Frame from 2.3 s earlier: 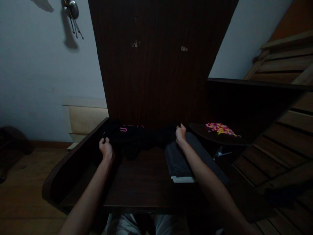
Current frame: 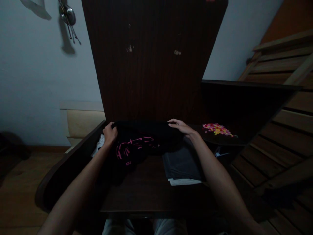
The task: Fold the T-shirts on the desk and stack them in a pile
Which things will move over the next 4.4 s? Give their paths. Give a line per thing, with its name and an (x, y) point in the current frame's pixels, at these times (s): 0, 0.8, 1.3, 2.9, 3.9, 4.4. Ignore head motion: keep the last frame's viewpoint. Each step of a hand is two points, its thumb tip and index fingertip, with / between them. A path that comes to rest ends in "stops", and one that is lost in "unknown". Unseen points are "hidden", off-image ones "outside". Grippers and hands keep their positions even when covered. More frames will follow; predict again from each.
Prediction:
black T-shirt with pink lettering: (137, 144) (144, 138) (149, 144) (157, 138) (151, 146) (156, 143)
left hand: (116, 127)/(118, 125) (116, 123)/(113, 122) (130, 142)/(127, 136) (139, 145)/(137, 138) (138, 133)/(138, 136) (134, 155)/(132, 150)
right hand: (169, 125)/(167, 123) (180, 106)/(182, 106) (176, 109)/(177, 113) unknown

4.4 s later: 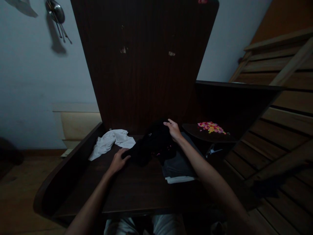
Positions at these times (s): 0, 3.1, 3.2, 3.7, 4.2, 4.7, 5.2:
black T-shirt with pink lettering: (153, 144) (143, 159) stops
right hand: (163, 123)/(164, 125) (169, 139)/(171, 138) (170, 135)/(172, 135) (162, 137)/(162, 135) (160, 133)/(160, 133) (159, 135)/(160, 136) (160, 136)/(160, 136)

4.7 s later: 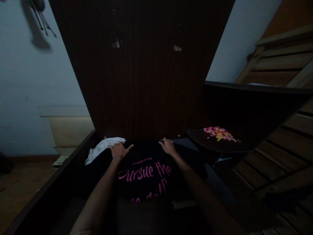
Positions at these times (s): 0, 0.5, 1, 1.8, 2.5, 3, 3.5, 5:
black T-shirt with pink lettering: (144, 170) (145, 170) (143, 170) (143, 171) (142, 165) (146, 162) stops
left hand: (132, 145)/(122, 145) (127, 145)/(125, 144) (125, 144)/(123, 145) (117, 183)/(115, 191) (118, 172)/(110, 160) (124, 158)/(118, 160) (124, 154)/(101, 145) (112, 166)/(115, 170)
right hand: (160, 142)/(162, 142) (161, 143)/(161, 143) (161, 143)/(161, 143) (164, 141)/(164, 144) (178, 176)/(178, 161) (173, 156)/(178, 160) (181, 142)/(182, 143) (187, 133)/(186, 136)

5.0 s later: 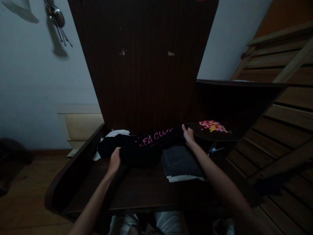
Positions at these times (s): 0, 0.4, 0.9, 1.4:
black T-shirt with pink lettering: (146, 146) (144, 148) (144, 153) (144, 159)
left hand: (120, 148)/(122, 152) (106, 152)/(106, 157) (121, 148)/(120, 144) (125, 148)/(124, 143)
right hand: (183, 124)/(182, 128) (181, 126)/(183, 131) (175, 150)/(177, 145) (186, 151)/(186, 149)

